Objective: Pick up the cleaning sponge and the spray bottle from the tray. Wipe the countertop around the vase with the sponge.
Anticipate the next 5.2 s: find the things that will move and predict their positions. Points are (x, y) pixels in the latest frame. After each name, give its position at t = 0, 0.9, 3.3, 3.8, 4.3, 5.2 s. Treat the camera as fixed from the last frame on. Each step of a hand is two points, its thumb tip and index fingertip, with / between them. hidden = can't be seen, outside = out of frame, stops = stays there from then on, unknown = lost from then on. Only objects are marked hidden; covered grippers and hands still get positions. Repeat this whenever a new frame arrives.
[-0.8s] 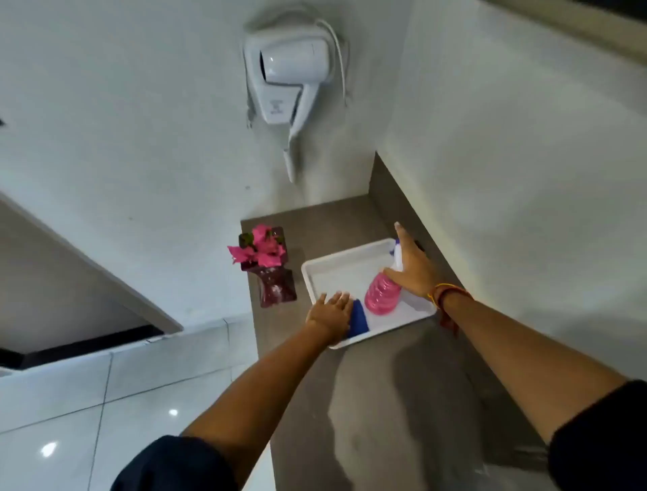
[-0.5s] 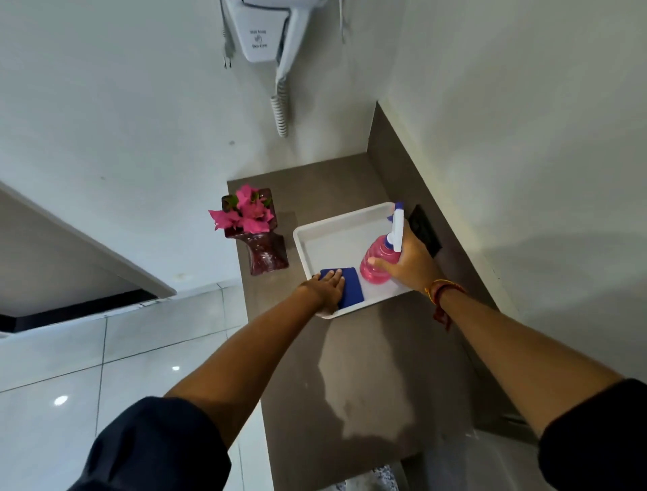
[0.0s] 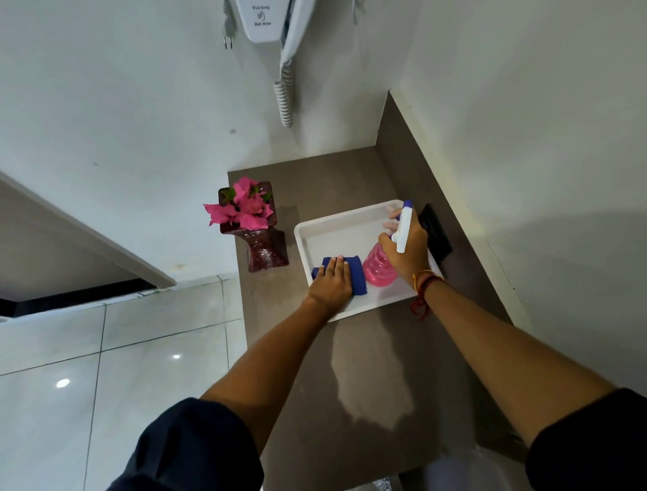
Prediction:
blue cleaning sponge: (347, 273) (222, 304) (254, 240) (247, 246) (246, 272) (288, 270)
pink spray bottle: (385, 256) (278, 367) (391, 243) stops
left hand: (343, 286)/(343, 261) (216, 328)/(211, 293) (268, 248)/(244, 244) (264, 262)/(236, 255) (262, 277)/(241, 264) (281, 273)/(276, 257)
right hand: (381, 233)/(395, 214) (259, 320)/(260, 323) (267, 228)/(255, 178) (266, 229)/(254, 179) (269, 226)/(258, 179) (286, 199)/(311, 217)

